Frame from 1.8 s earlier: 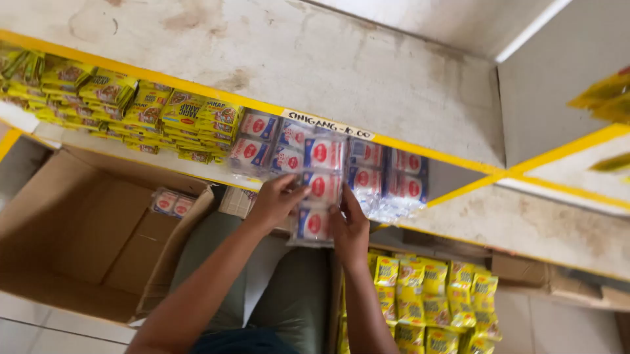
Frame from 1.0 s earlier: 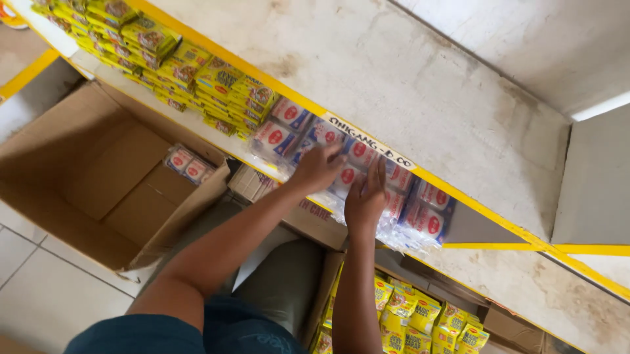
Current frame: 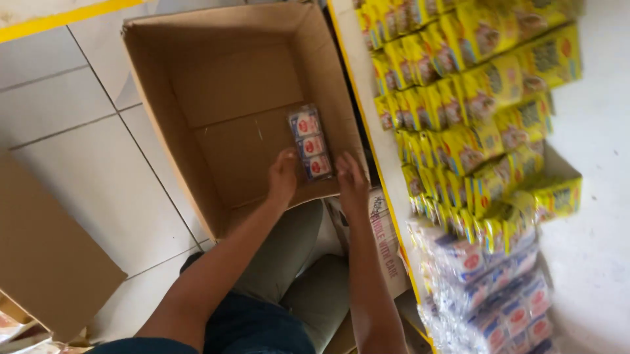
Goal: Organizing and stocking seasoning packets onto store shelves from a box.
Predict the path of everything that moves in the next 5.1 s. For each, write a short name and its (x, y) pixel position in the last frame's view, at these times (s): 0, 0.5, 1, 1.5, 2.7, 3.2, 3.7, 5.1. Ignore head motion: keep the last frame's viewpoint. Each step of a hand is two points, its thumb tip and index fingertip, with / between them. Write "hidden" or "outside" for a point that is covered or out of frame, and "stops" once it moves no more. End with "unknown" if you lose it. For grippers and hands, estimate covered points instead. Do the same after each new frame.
strip of white, red and blue seasoning packets: (310, 144) (295, 151) (290, 155) (264, 173) (489, 317) (497, 290) (498, 295) (522, 286)
strip of white, red and blue seasoning packets: hidden hidden hidden (327, 167) (327, 167) (327, 167) (327, 167) (313, 151)
left hand: (290, 155)/(298, 153) (276, 144)/(288, 147) (278, 155)/(280, 149) (253, 167)/(257, 153) outside (573, 323)/(572, 312) (570, 322)/(571, 310) (289, 167)/(292, 174)
right hand: (341, 170)/(346, 153) (303, 145)/(306, 136) (300, 148)/(303, 133) (284, 184)/(294, 161) outside outside outside (333, 167)/(331, 155)

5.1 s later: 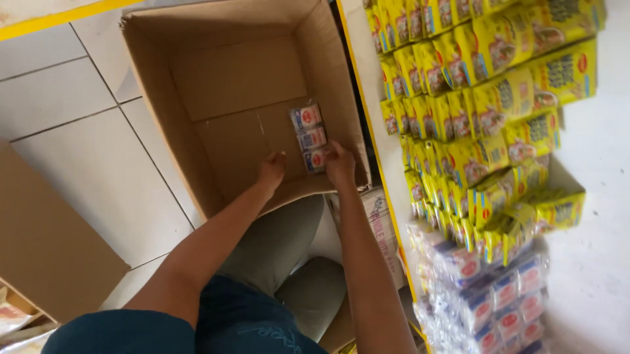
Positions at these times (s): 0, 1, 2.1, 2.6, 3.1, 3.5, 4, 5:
strip of white, red and blue seasoning packets: (311, 138) (296, 147) (313, 172) (392, 252) (560, 295) (529, 244) (521, 246) (548, 261)
left hand: (284, 154)/(286, 161) (289, 154)/(288, 146) (315, 181)/(313, 147) (400, 284)/(418, 242) (583, 312)/(601, 294) (565, 234)/(570, 225) (546, 245)/(536, 236) (546, 283)/(556, 269)
right hand: (330, 154)/(328, 141) (307, 154)/(300, 143) (335, 188)/(342, 166) (408, 292)/(426, 271) (587, 348)/(604, 338) (576, 285)/(578, 278) (576, 283)/(574, 284) (580, 327)/(602, 320)

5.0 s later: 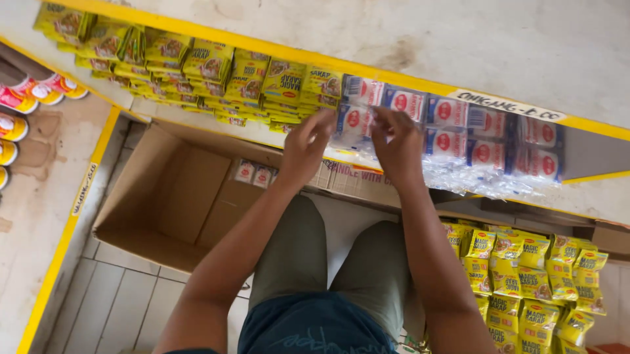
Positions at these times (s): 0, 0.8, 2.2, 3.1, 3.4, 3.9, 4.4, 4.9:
strip of white, red and blue seasoning packets: (259, 175) (259, 175) (247, 182) (234, 182) (212, 183) (263, 204) (461, 230) (608, 170)
left hand: (329, 129)/(330, 112) (222, 192)/(232, 188) (265, 195)/(266, 195) (239, 199)/(239, 198) (220, 211)/(216, 203) (267, 242)/(256, 218) (403, 252)/(400, 212) (539, 160)/(531, 120)
right hand: (376, 125)/(374, 106) (281, 181)/(280, 170) (270, 189)/(269, 191) (253, 190)/(254, 192) (242, 206)/(239, 195) (295, 240)/(290, 217) (447, 269)/(447, 235) (578, 174)/(593, 148)

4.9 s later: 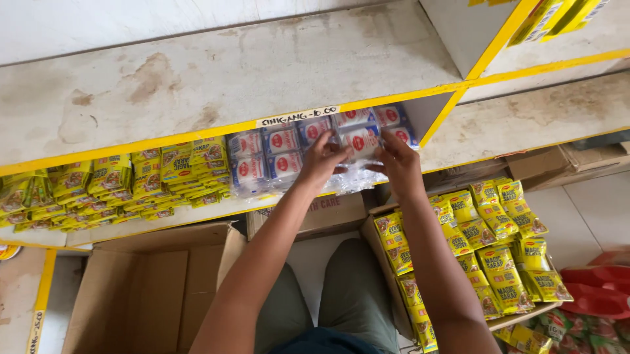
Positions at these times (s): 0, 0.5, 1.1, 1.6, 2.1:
strip of white, red and blue seasoning packets: (358, 141) (355, 127) (346, 129) (295, 175) (295, 175)
large open cardboard box: (153, 295) (153, 295) (153, 295) (129, 299) (129, 321)
left hand: (351, 152)/(340, 129) (351, 137)/(346, 134) (347, 141)/(330, 134) outside outside
right hand: (379, 150)/(380, 131) (372, 136)/(374, 127) (370, 134)/(373, 130) (305, 263)/(305, 248) (328, 294)/(332, 270)

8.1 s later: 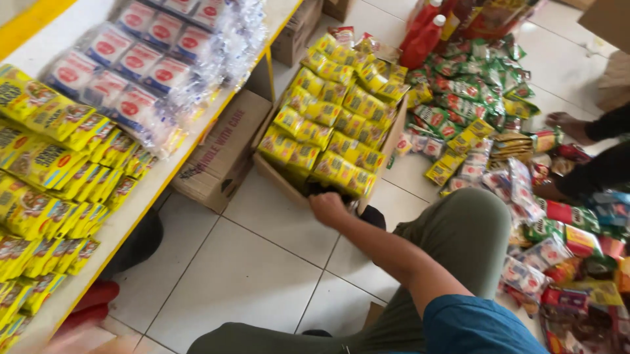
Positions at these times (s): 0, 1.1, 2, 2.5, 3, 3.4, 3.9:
cardboard box of yellow Magic Sarap sachets: (333, 123) (291, 216) (293, 220) (277, 231) (213, 287) (167, 341) (170, 343)
left hand: (152, 294)/(152, 292) (264, 290)/(247, 283) (253, 291)/(245, 288) (228, 323)/(222, 317) outside outside outside
right hand: (317, 206)/(318, 207) (331, 179)/(328, 172) (353, 170)/(350, 167) (327, 172)/(324, 169) (279, 219)/(276, 215) (235, 266)/(235, 262) (237, 274)/(233, 262)

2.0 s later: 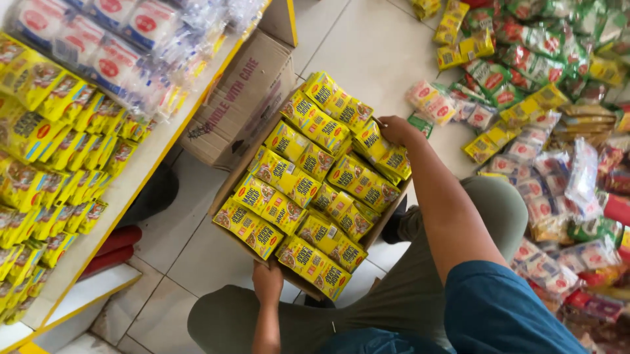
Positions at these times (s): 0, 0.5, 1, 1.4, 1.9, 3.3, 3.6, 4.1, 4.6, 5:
cardboard box of yellow Magic Sarap sachets: (310, 187) (293, 200) (232, 254) (195, 300) (199, 300) (207, 312) (207, 311) (209, 308) (206, 293) (206, 300)
left hand: (271, 258)/(264, 254) (248, 288)/(243, 281) (190, 341)/(185, 340) outside outside outside outside outside outside outside
right hand: (377, 131)/(373, 126) (346, 135)/(343, 131) (294, 187)/(292, 183) (252, 236)/(252, 230) (254, 242)/(251, 230) (200, 191)/(195, 192) (212, 183)/(211, 190) (209, 189)/(212, 198) (214, 183)/(210, 188) (204, 188)/(201, 194)

